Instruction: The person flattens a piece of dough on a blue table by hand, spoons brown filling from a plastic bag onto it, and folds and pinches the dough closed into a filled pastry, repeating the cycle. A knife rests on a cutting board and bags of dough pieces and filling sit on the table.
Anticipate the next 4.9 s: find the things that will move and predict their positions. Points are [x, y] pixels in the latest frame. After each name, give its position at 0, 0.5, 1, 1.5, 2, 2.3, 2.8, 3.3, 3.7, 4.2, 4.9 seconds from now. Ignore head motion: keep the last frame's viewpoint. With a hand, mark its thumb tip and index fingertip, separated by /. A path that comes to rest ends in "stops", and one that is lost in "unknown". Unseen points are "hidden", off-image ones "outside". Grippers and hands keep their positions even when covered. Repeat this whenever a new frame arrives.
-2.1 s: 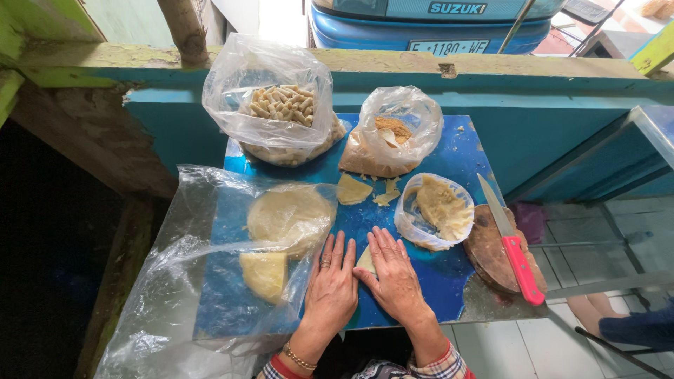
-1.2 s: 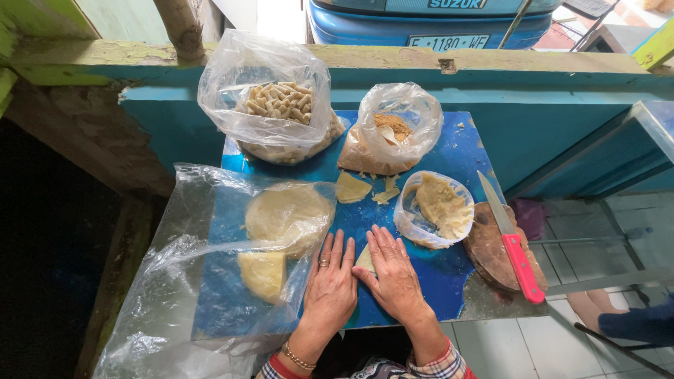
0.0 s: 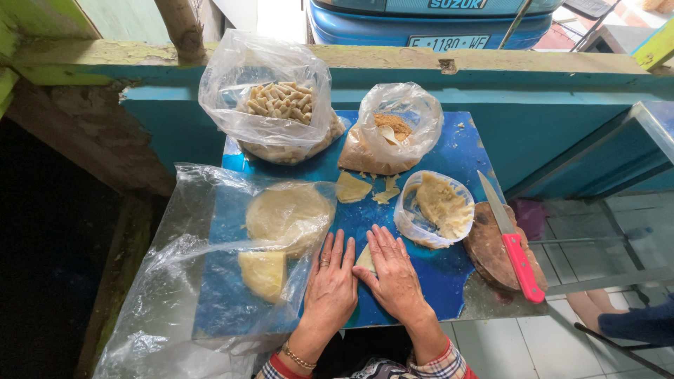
small white plastic spoon: [389, 135] [389, 135] [389, 135] [389, 135] [389, 135] [389, 135] [389, 135] [389, 135] [389, 135] [392, 132] [416, 129]
left hand: [354, 272]/[350, 240] [363, 263]/[361, 234] [364, 257]/[365, 238] [363, 266]/[363, 248] [365, 272]/[363, 255] [364, 272]/[363, 255] [366, 271]/[364, 255] [368, 271]/[365, 255] [368, 274]/[366, 258] [367, 281]/[365, 265] [366, 284]/[365, 268]
right hand: [355, 269]/[370, 232] [420, 238]/[434, 200] [443, 233]/[454, 218] [435, 239]/[450, 221] [439, 238]/[453, 231] [424, 249]/[422, 228] [399, 239]/[379, 223] [398, 227]/[383, 211] [439, 240]/[443, 235] [400, 138]/[404, 135] [426, 125]/[422, 125]

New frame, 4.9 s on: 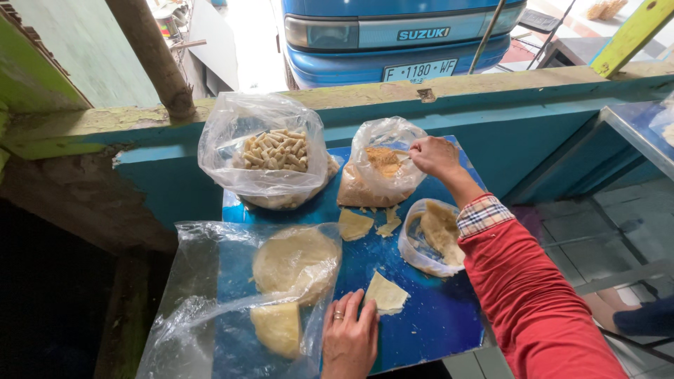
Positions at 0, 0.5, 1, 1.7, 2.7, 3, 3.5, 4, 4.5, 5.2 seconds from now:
small white plastic spoon: [402, 157] [406, 154] [414, 223] [390, 288] [381, 163] stops
thin triangular dough wrapper: [385, 294] [385, 294] [385, 294] [385, 294] [377, 291] [372, 288] [374, 293] [384, 294] stops
left hand: [375, 317]/[372, 300] [373, 307]/[369, 294] [367, 301]/[365, 288] [363, 306]/[366, 289] [364, 309]/[363, 305] [358, 313]/[360, 301] [361, 309]/[358, 296] [373, 304]/[375, 290] [377, 302]/[381, 290] [383, 296]/[386, 291]
right hand: [411, 152]/[408, 152] [418, 147]/[415, 147] [429, 217]/[428, 214] [417, 291]/[401, 275] [379, 303]/[382, 297] [370, 298]/[376, 291] [376, 289]/[378, 286] [406, 290]/[404, 280] [399, 287]/[398, 279] [402, 290]/[398, 268]

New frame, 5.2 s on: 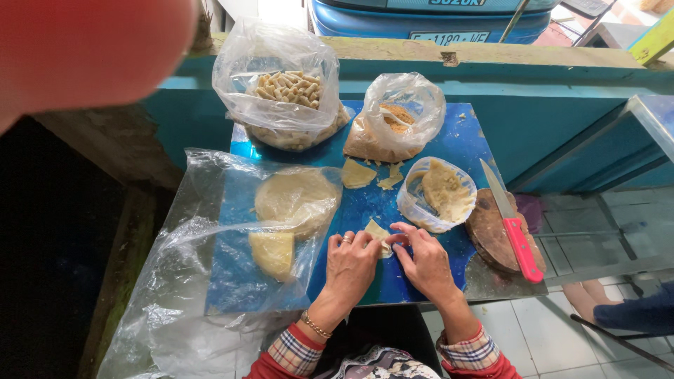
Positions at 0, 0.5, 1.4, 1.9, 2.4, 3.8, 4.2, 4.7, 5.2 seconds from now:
thin triangular dough wrapper: [377, 238] [377, 238] [376, 237] [375, 230] [372, 226] [374, 226] [375, 211] [378, 190] hidden
left hand: [377, 249]/[380, 245] [378, 247]/[375, 248] [374, 249]/[376, 245] [368, 233]/[367, 229] [371, 237]/[369, 237] [370, 242]/[374, 231] [368, 243]/[372, 220] [370, 256]/[372, 246] [376, 269]/[374, 264]
right hand: [396, 246]/[395, 225] [390, 245]/[394, 231] [388, 245]/[389, 241] [384, 239]/[380, 235] [378, 234]/[380, 230] [387, 232]/[381, 224] [393, 241]/[379, 214] [385, 192]/[381, 180] [385, 121]/[386, 107]

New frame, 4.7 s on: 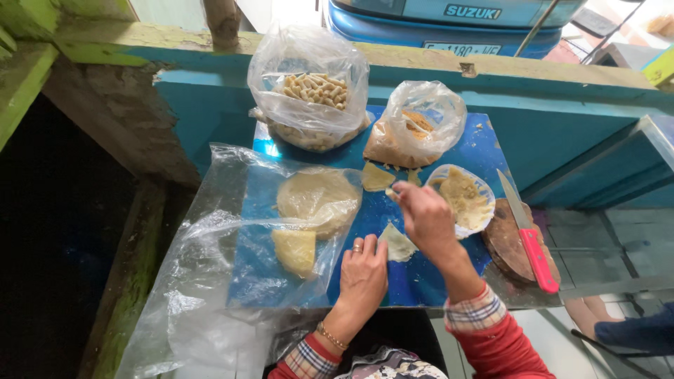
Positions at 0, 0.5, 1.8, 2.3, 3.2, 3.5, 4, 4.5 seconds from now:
small white plastic spoon: [415, 124] [415, 124] [415, 124] [415, 124] hidden hidden hidden [435, 129]
left hand: [380, 259]/[382, 249] [385, 272]/[384, 268] [381, 268]/[381, 255] [382, 270]/[382, 256] [388, 277]/[386, 264] [390, 282]/[389, 268] [384, 276]/[384, 262] [381, 272]/[381, 260]
right hand: [399, 197]/[396, 185] [404, 127]/[406, 113] [413, 245]/[389, 230] [417, 252]/[388, 235] [415, 129]/[420, 123] [420, 122]/[417, 122] [414, 135]/[412, 135] [444, 129]/[442, 132]

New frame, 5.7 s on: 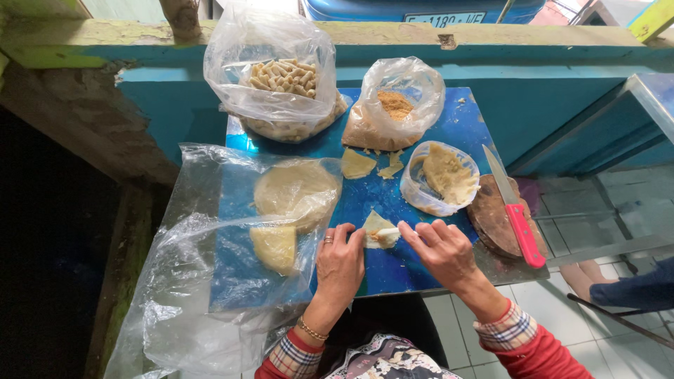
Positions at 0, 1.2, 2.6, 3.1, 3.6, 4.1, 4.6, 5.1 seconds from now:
left hand: [360, 243]/[361, 232] [366, 235]/[361, 234] [369, 242]/[366, 242] [369, 238]/[365, 235] [374, 249]/[371, 250] [376, 247]/[372, 248] [375, 241]/[373, 239] [369, 237]/[366, 218]
right hand: [416, 236]/[400, 221] [395, 234]/[400, 229] [382, 249]/[379, 241] [380, 241]/[381, 235] [380, 249]/[384, 245] [382, 245]/[384, 241] [386, 242]/[382, 234] [382, 232]/[377, 215]

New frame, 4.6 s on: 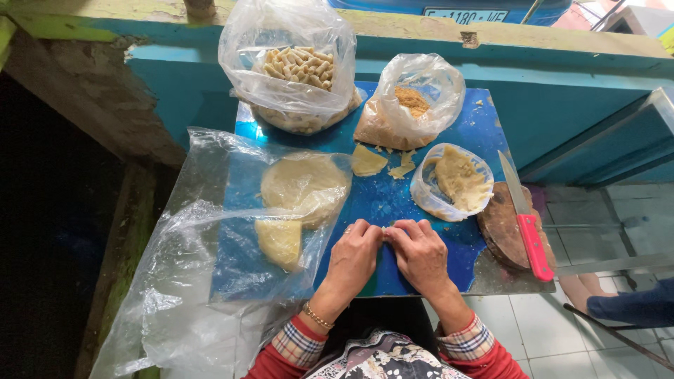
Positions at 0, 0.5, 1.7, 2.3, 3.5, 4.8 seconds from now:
thin triangular dough wrapper: [368, 161] [368, 161] [384, 170] [384, 223] [377, 212] [377, 212]
thin triangular dough wrapper: hidden hidden hidden hidden [362, 242] [376, 249]
left hand: [379, 239]/[378, 236] [374, 234]/[373, 214] [372, 224]/[374, 212] [365, 230]/[367, 228] [370, 236]/[365, 236] [363, 248]/[366, 247]
right hand: [391, 240]/[387, 231] [387, 229]/[384, 212] [387, 167]/[388, 166] [404, 216]/[399, 215] [382, 242]/[383, 230] [399, 234]/[389, 230]

